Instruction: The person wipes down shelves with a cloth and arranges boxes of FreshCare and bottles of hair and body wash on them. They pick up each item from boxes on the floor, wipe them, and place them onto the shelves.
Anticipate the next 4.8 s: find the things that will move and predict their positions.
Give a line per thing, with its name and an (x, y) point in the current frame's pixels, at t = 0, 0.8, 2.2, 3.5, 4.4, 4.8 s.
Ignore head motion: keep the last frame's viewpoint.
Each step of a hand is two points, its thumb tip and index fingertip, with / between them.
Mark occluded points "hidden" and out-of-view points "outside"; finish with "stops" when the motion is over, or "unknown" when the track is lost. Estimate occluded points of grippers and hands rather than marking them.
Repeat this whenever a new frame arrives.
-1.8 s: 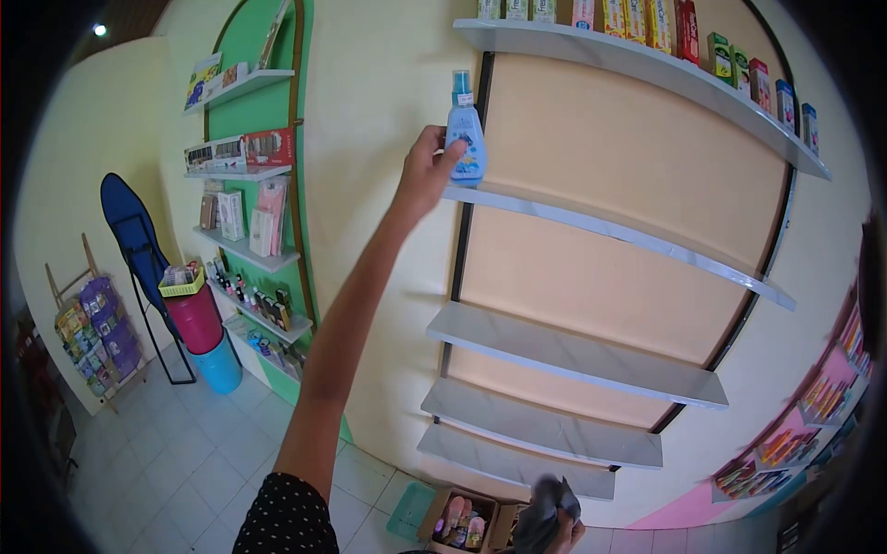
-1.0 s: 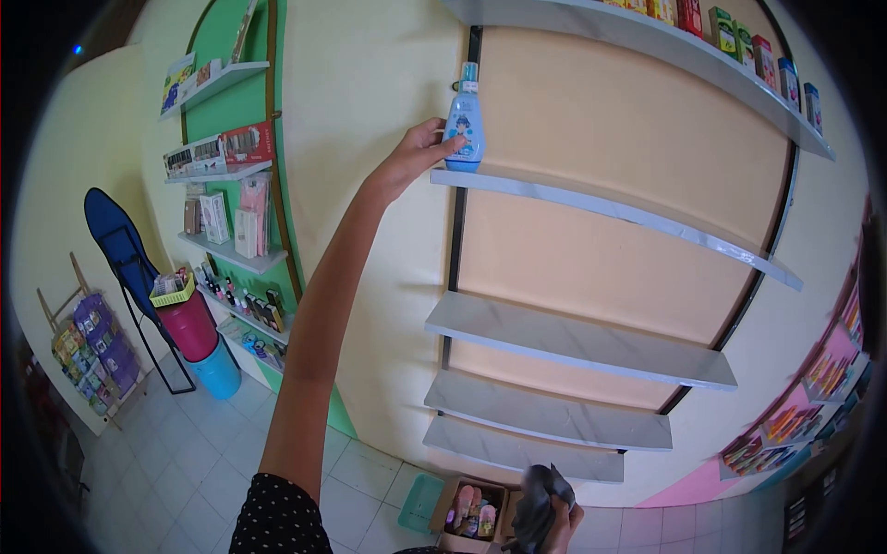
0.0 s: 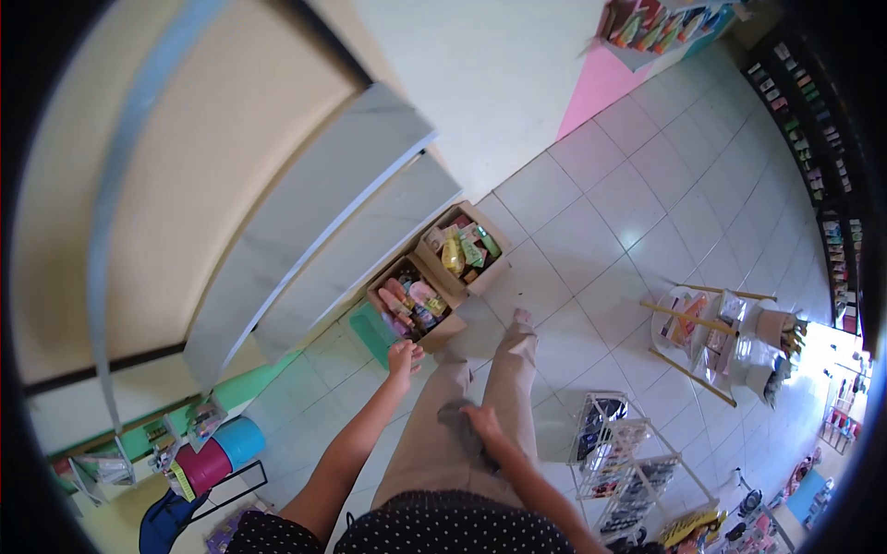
gray cloth: (466, 429) (477, 431) (549, 394) (208, 457) (186, 501) (189, 500)
yellow spray bottle: hidden (457, 265) (509, 342) (228, 512) hidden hidden
yellow spray bottle: (452, 253) (452, 243) (495, 316) (234, 482) (198, 507) (199, 513)
left hand: (413, 344)/(411, 342) (455, 251)/(444, 249) (511, 338)/(505, 329) (222, 517)/(213, 477) (185, 514)/(185, 491) (189, 512)/(189, 494)
right hand: (459, 409)/(460, 414) (482, 416)/(479, 430) (562, 373)/(545, 376) (209, 465)/(204, 448) unknown

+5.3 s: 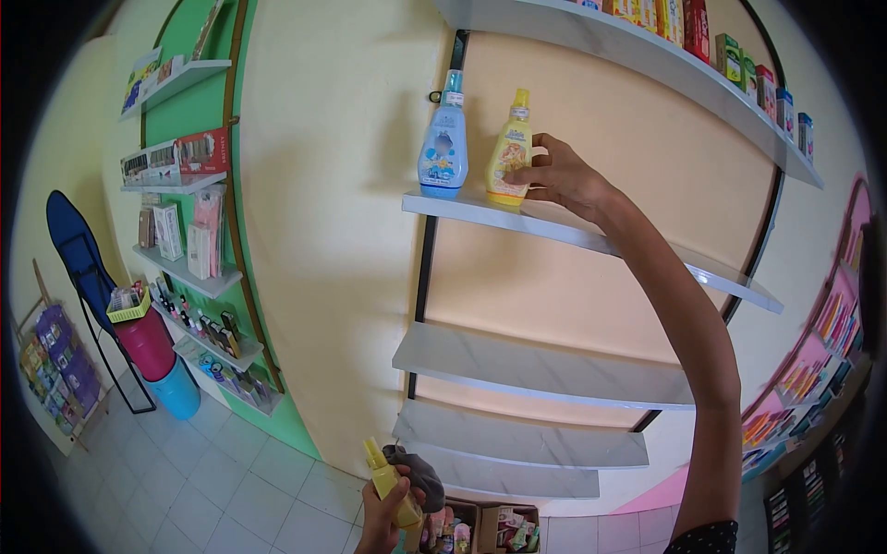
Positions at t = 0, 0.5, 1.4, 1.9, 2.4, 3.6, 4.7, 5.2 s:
gray cloth: (419, 478) (420, 476) (421, 483) (467, 473) (487, 474) (499, 430) (389, 441) (386, 437)
yellow spray bottle: (391, 489) (392, 487) (394, 493) (429, 493) hidden (499, 473) (513, 157) (509, 156)
left hand: (404, 481)/(404, 472) (405, 480)/(405, 471) (407, 486)/(406, 478) (429, 496)/(456, 470) (503, 475)/(499, 450) (486, 453)/(510, 455) (407, 477)/(422, 452) (409, 471)/(419, 449)
right hand: (510, 177)/(519, 149) (511, 181)/(520, 150) (511, 176)/(522, 155) (468, 522)/(462, 484) (509, 491)/(522, 451) (522, 461)/(523, 440) (530, 161)/(532, 152) (522, 162)/(525, 157)

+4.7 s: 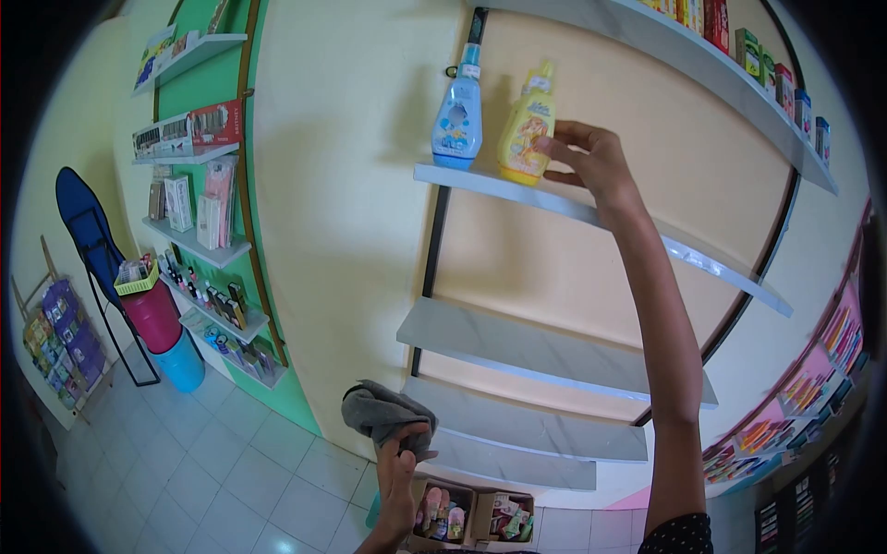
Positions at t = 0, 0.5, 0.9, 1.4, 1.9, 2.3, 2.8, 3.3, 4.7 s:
gray cloth: (387, 414) (385, 410) (385, 412) (385, 414) (388, 418) (390, 420) (502, 446) (542, 551) outside
green spray bottle: hidden hidden hidden hidden hidden hidden hidden (579, 502) (511, 524)
right hand: (545, 135)/(548, 128) (536, 137)/(540, 133) (535, 137)/(540, 134) (548, 147)/(551, 134) (542, 157)/(537, 140) (618, 153)/(627, 119) (507, 468)/(510, 438) outside/(555, 550) outside

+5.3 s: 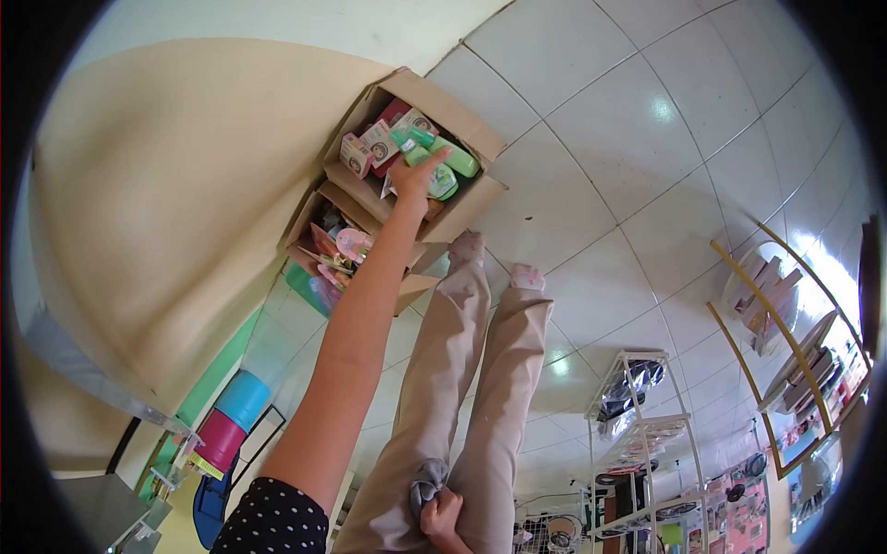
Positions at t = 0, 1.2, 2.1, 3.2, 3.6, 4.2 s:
green spray bottle: (431, 172) hidden hidden outside outside outside

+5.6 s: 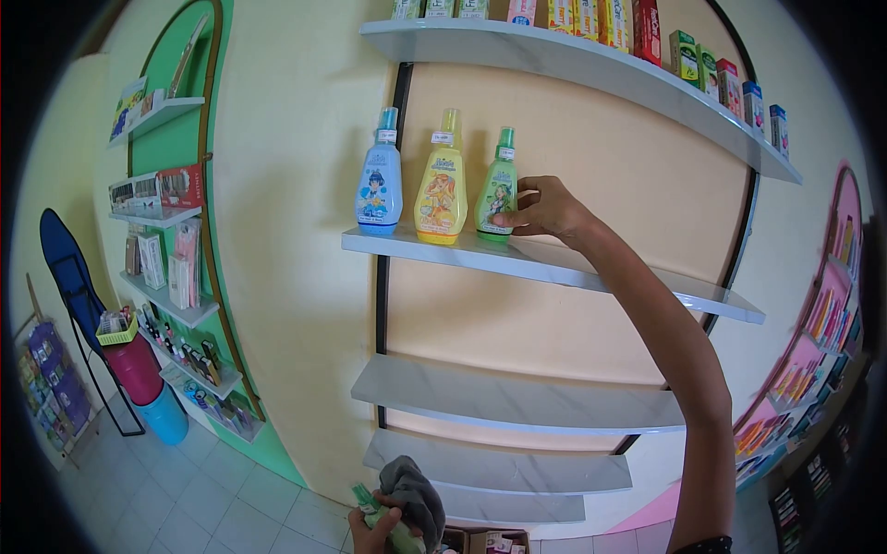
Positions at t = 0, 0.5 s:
gray cloth: (413, 496) (432, 492)
left hand: (401, 511)/(382, 494) (412, 508)/(413, 499)
right hand: (497, 222)/(504, 198) (478, 494)/(486, 438)

